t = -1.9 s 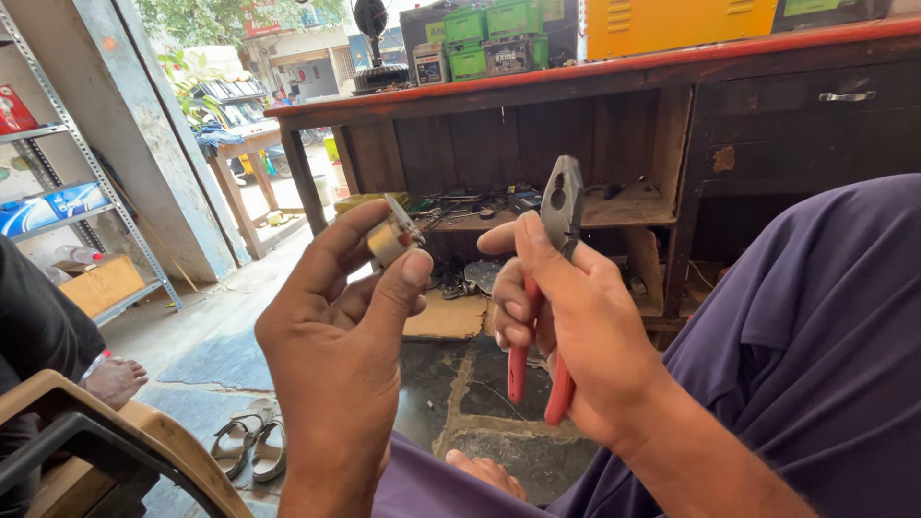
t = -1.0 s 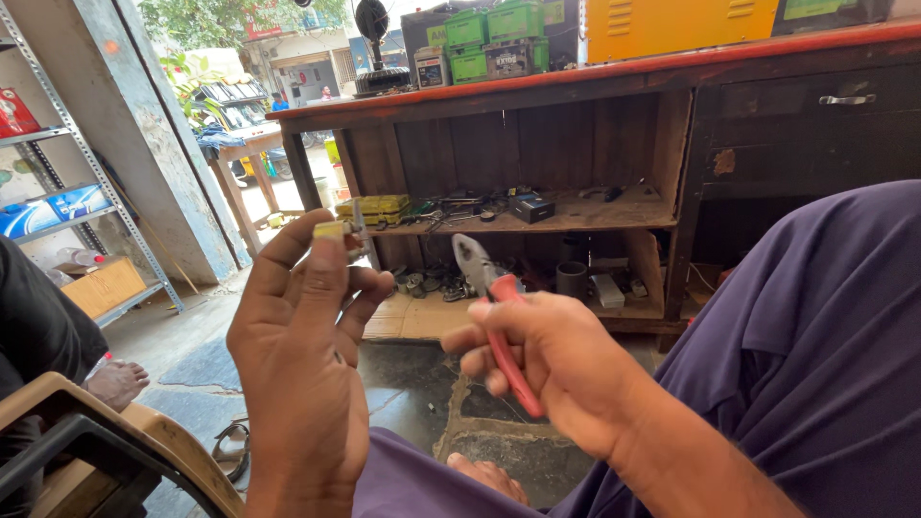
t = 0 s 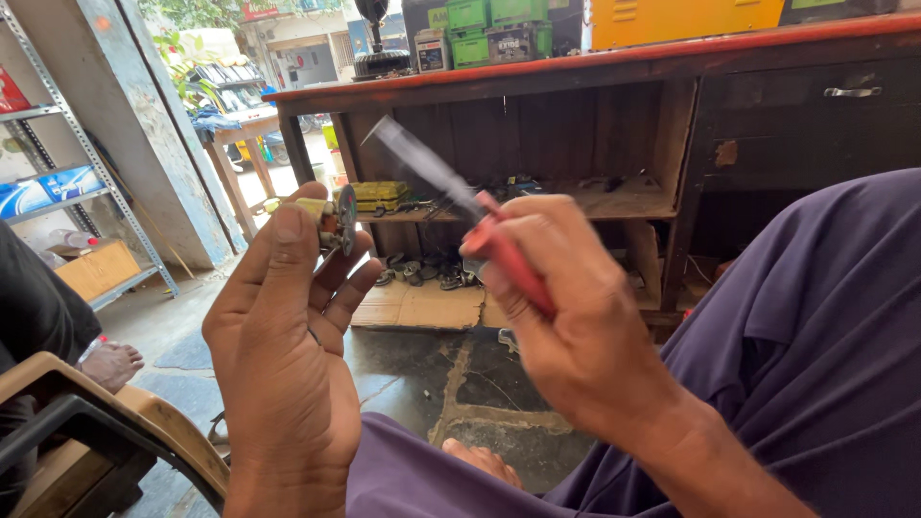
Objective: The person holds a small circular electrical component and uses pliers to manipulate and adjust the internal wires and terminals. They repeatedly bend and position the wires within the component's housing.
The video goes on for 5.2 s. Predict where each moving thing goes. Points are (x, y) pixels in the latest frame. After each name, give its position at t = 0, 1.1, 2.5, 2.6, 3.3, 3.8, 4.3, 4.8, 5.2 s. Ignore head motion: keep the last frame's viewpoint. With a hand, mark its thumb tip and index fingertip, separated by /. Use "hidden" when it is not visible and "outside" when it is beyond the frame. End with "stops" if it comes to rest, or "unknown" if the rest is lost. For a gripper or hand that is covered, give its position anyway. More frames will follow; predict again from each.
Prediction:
small round gauge component: (330, 220) (324, 231) (328, 230) (327, 228) (332, 232) (331, 230) (337, 236) stops
red-handled pliers: (475, 206) (455, 259) (451, 262) (452, 259) (455, 275) (458, 254) (457, 268) (461, 276) (459, 282)
left hand: (289, 219)/(319, 199) (285, 222)/(315, 197) (301, 232)/(316, 208) (301, 229)/(316, 206) (318, 232)/(323, 208) (301, 222)/(316, 211) (318, 229)/(322, 214) (326, 230)/(326, 209) (327, 228)/(327, 203)
right hand: (484, 269)/(480, 250) (449, 304)/(474, 279) (453, 308)/(460, 264) (452, 309)/(460, 268) (450, 319)/(467, 283) (468, 301)/(463, 269) (457, 310)/(469, 270) (457, 313)/(478, 289) (457, 320)/(464, 310)

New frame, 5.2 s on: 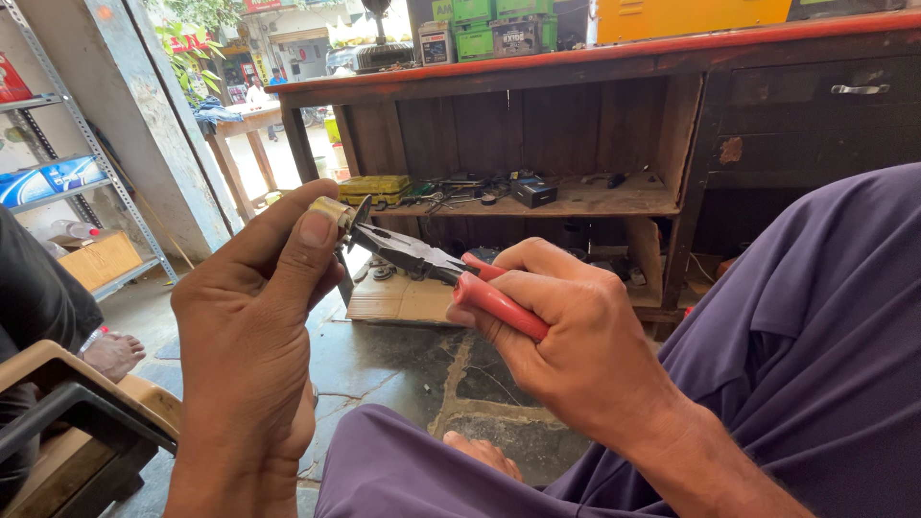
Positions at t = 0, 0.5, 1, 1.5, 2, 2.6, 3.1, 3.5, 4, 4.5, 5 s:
small round gauge component: (341, 223) (346, 221) (310, 199) (315, 193) (340, 181) (351, 174) (341, 177) (300, 196) (319, 205) (333, 206) (343, 217)
red-handled pliers: (460, 273) (454, 283) (632, 209) (490, 218) (473, 233) (490, 235) (488, 230) (455, 247) (455, 255) (461, 251) (463, 265)
left hand: (327, 219)/(327, 194) (330, 226)/(337, 190) (267, 218)/(298, 195) (259, 209)/(297, 197) (309, 206)/(325, 163) (316, 207)/(336, 160) (311, 213)/(316, 163) (255, 205)/(279, 167) (282, 207)/(303, 168) (301, 207)/(314, 170) (314, 213)/(328, 182)
right hand: (458, 312)/(465, 302) (456, 329)/(463, 331) (625, 201)/(601, 211) (485, 265)/(475, 248) (472, 279)/(466, 257) (465, 286)/(481, 255) (478, 275)/(485, 241) (459, 293)/(460, 256) (455, 298)/(465, 259) (462, 297)/(469, 254) (461, 309)/(490, 271)

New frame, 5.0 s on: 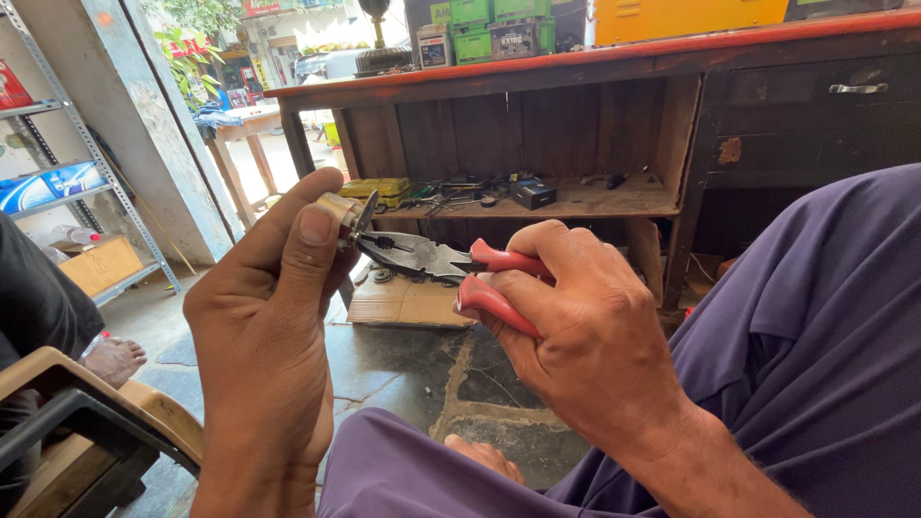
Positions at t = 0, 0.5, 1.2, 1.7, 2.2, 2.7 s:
left hand: (318, 215)/(332, 184) (324, 215)/(340, 186) (289, 217)/(322, 203) (314, 216)/(336, 201) (340, 218)/(345, 195) (348, 225)/(351, 200)
right hand: (465, 311)/(493, 272) (468, 312)/(474, 297) (464, 305)/(470, 276) (467, 299)/(470, 265) (473, 302)/(487, 284) (472, 313)/(486, 304)

